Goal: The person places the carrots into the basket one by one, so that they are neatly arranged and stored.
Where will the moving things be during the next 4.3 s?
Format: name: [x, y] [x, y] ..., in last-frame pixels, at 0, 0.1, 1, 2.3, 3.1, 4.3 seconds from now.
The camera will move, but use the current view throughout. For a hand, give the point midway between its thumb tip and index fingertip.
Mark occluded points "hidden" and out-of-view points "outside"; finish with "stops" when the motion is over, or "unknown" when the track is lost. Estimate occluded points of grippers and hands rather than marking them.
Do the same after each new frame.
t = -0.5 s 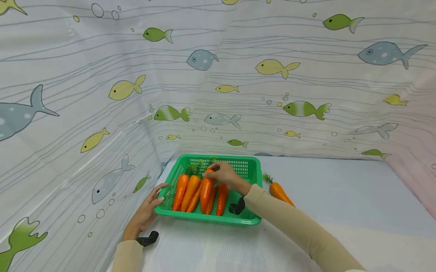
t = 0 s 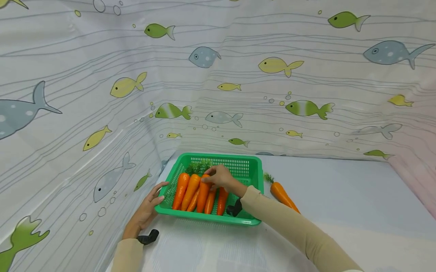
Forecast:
orange carrot with green leaves: [283, 196] [283, 196] [283, 196] [283, 196] [285, 205] [282, 188]
right hand: [199, 179] [199, 180] [210, 171] [278, 182] [268, 193] [274, 172]

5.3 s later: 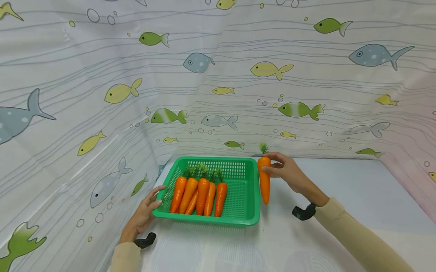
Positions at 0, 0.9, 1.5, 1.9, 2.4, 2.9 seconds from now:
orange carrot with green leaves: [264, 179] [241, 183] [229, 188] [224, 186] [217, 186] [213, 194]
right hand: [260, 163] [235, 167] [223, 173] [219, 171] [212, 172] [207, 181]

